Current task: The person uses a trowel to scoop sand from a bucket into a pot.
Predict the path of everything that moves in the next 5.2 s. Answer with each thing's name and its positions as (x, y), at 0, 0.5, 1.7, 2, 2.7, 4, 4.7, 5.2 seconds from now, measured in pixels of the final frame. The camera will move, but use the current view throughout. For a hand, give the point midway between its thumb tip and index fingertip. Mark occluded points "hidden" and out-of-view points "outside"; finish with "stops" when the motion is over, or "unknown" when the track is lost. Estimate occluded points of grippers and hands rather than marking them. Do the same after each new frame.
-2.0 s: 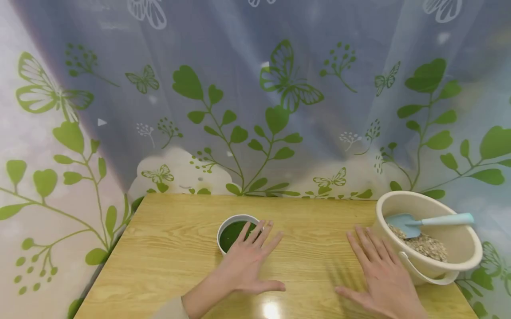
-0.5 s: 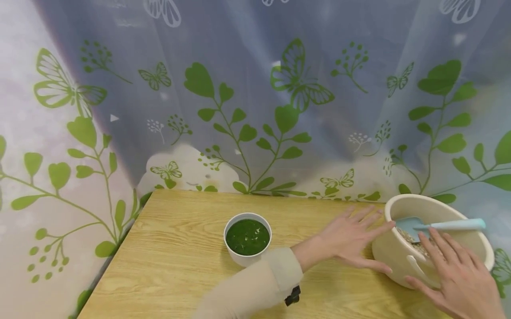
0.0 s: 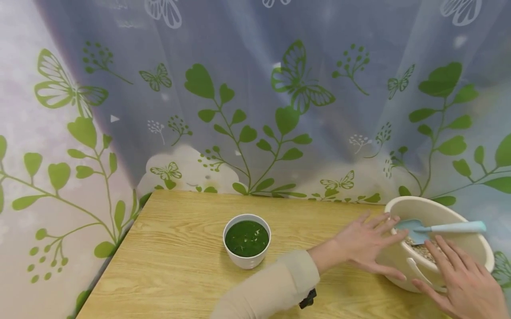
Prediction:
cream plastic bucket: (434, 244) (434, 244) (423, 240) (418, 239) (406, 235) (375, 224) (359, 220) (347, 216)
left hand: (397, 248) (399, 252) (388, 246) (384, 245) (375, 241) (349, 234) (334, 230) (324, 228)
right hand: (412, 256) (412, 253) (402, 248) (398, 247) (386, 245) (359, 236) (344, 231) (332, 227)

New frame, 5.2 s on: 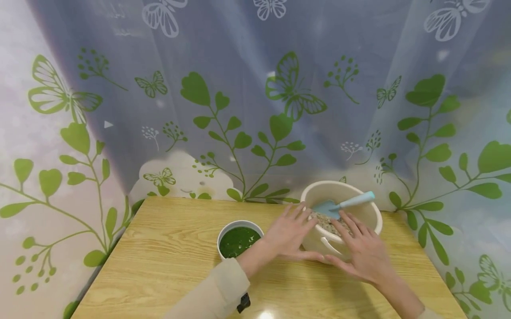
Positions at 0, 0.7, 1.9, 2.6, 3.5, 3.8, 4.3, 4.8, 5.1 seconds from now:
cream plastic bucket: (339, 221) (328, 217) (303, 211) (296, 209) stops
left hand: (317, 232) (306, 229) unknown
right hand: (325, 232) (314, 229) (291, 223) (286, 220) (284, 218) (289, 215) (297, 204) (298, 196) (297, 194)

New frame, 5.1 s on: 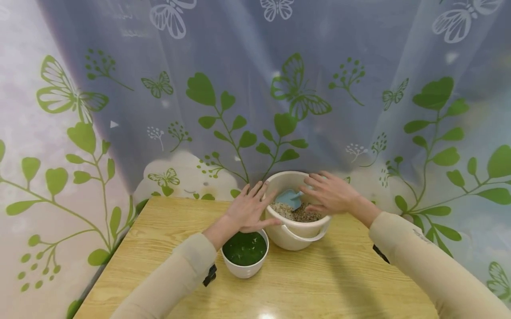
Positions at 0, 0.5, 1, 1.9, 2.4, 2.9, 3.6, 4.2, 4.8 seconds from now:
right hand: (301, 196) (301, 192) (303, 193) (305, 188) (306, 186) (305, 186) (303, 184) (301, 188) (298, 195)

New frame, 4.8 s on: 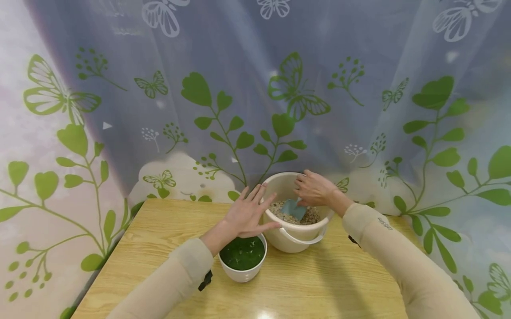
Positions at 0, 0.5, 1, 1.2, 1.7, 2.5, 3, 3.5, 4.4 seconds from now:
right hand: (296, 196) (298, 199) (298, 202) (299, 203) (300, 204) (300, 205) (301, 202) (305, 198) (308, 196)

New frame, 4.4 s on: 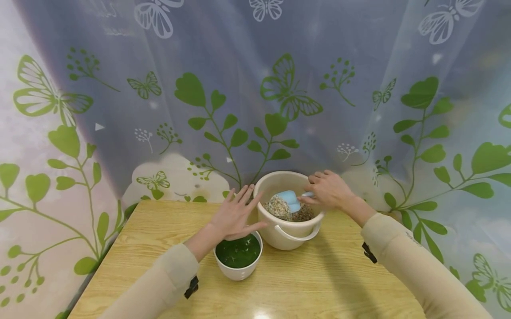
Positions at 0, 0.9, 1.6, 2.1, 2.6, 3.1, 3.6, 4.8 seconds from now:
light blue trowel: (295, 200) (291, 198) (275, 208) (265, 216) (258, 219) (254, 223) stops
left hand: (264, 205) (239, 226) (230, 237) (227, 239) unknown
right hand: (302, 194) (297, 193) (284, 201) (274, 210) (267, 212) (262, 215) stops

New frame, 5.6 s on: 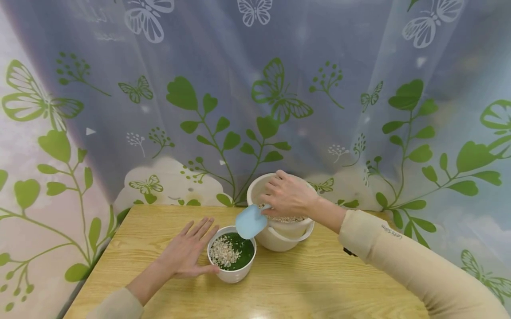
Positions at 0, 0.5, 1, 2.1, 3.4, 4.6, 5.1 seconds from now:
light blue trowel: (258, 216) (276, 202) (291, 196) (302, 195) (300, 197) (293, 206) (288, 210)
left hand: (221, 241) (225, 237) (234, 228) (254, 215) (258, 211) unknown
right hand: (267, 205) (286, 192) (298, 187) (304, 187) (299, 187) (292, 199) (289, 202)

